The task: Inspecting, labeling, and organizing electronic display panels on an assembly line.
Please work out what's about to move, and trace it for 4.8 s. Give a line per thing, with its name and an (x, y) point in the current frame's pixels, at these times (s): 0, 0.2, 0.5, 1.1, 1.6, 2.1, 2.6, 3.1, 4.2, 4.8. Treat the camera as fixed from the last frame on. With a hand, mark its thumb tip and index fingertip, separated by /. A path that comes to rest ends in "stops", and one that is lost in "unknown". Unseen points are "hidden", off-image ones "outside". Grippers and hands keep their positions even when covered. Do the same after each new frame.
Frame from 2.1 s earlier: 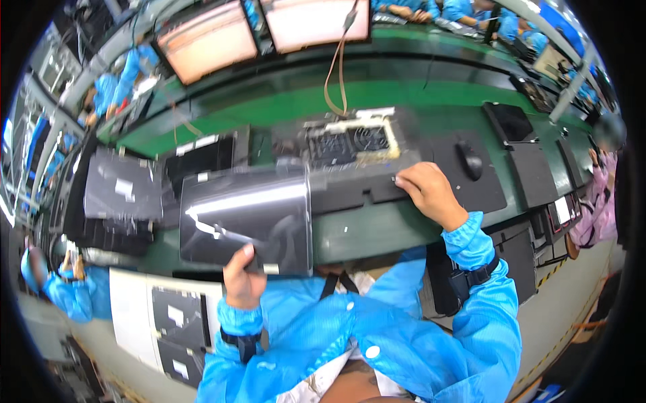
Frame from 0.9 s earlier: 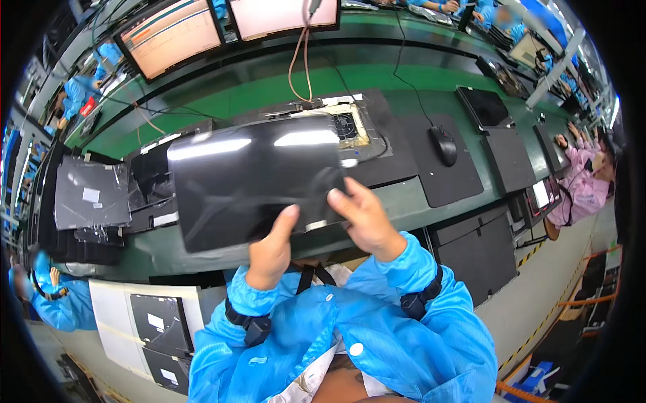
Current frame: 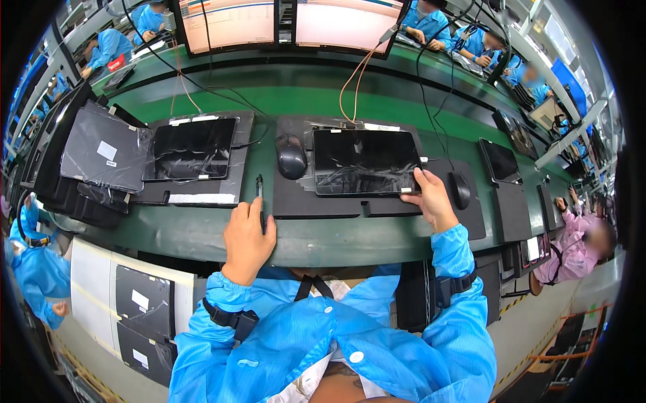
ballpoint pen: (259, 193) (259, 193) (256, 207) (300, 199) (300, 197) (291, 207) (292, 206) (300, 237) (116, 296) (100, 329)
left hand: (270, 217)/(260, 202) (267, 214)/(255, 211) (258, 220)/(250, 226) (297, 218)/(296, 216) (299, 216)/(300, 216) (289, 224)/(288, 219) (286, 223)/(286, 220) (300, 262)/(292, 255) (192, 283)/(191, 279) (200, 282)/(200, 279)
right hand: (416, 168)/(410, 169) (396, 193)/(414, 170) (389, 195)/(405, 169) (438, 183)/(435, 165) (437, 181)/(432, 165) (422, 192)/(422, 174) (420, 190)/(424, 172) (304, 230)/(290, 222) (115, 299)/(118, 301) (102, 340)/(104, 338)

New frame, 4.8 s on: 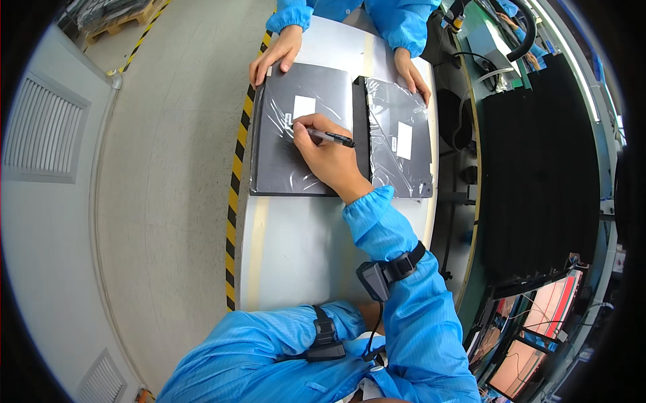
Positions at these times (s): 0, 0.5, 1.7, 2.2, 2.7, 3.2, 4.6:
ballpoint pen: (325, 136) (367, 223) (451, 367) stops
black foam tray: hidden hidden outside outside outside outside (303, 338)
gray film-wrapped panel with white label: (538, 285) (538, 285) (538, 285) (538, 285) (538, 285) (538, 285) (533, 253)
left hand: (398, 330)/(399, 325) (384, 313)/(381, 309) (514, 282)/(519, 262) outside (381, 396)/(384, 396) outside (299, 312)/(307, 308)
right hand: (297, 128)/(298, 129) (368, 209)/(379, 193) outside outside outside outside (534, 259)/(534, 253)

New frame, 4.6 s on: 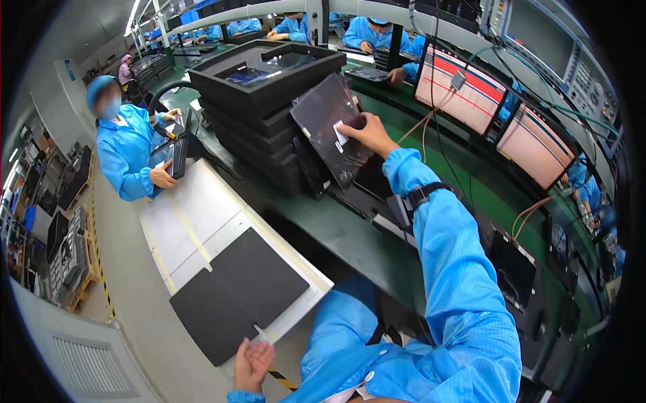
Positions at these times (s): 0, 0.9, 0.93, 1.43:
gray film-wrapped panel with white label: (333, 129) (243, 262) (244, 268) (264, 279)
gray film-wrapped panel with white label: hidden (211, 300) (213, 306) (209, 318)
left hand: (241, 338)/(253, 334) (204, 304)/(206, 294) (194, 306)/(199, 299) (187, 314)/(167, 308)
right hand: (338, 129)/(356, 121) (267, 235)/(271, 238) (262, 241)/(270, 244) (320, 281)/(325, 271)

